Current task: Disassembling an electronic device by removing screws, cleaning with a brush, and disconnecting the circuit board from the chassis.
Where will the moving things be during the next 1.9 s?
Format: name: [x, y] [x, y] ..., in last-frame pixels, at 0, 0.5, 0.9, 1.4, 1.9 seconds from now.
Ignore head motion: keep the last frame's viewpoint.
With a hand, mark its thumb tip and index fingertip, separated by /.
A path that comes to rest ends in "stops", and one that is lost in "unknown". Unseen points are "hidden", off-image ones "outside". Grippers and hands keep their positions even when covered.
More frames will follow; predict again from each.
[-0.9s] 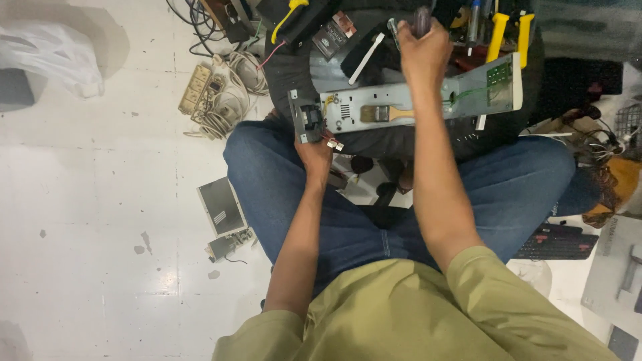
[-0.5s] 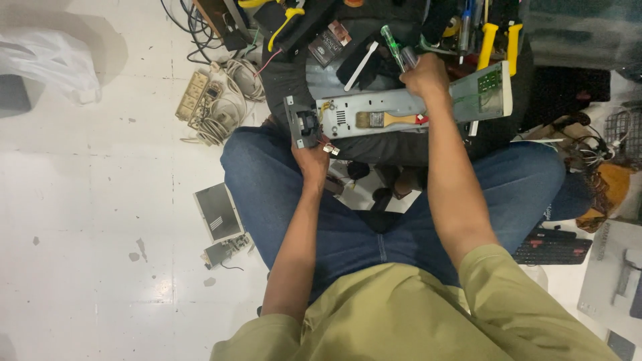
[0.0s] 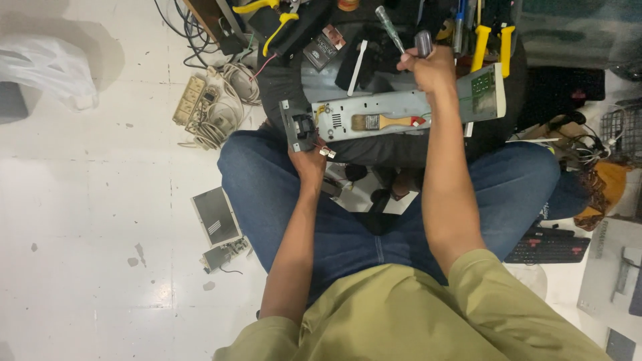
dark-handled screwdriver: [422, 47] [409, 51] [370, 93] [359, 84] [354, 85]
slim screwdriver with clear green handle: [391, 31] [375, 35] stops
right hand: [403, 55]/[404, 54] [391, 51]/[401, 55] [376, 67]/[373, 84] [355, 66]/[358, 82] [348, 69]/[355, 84]

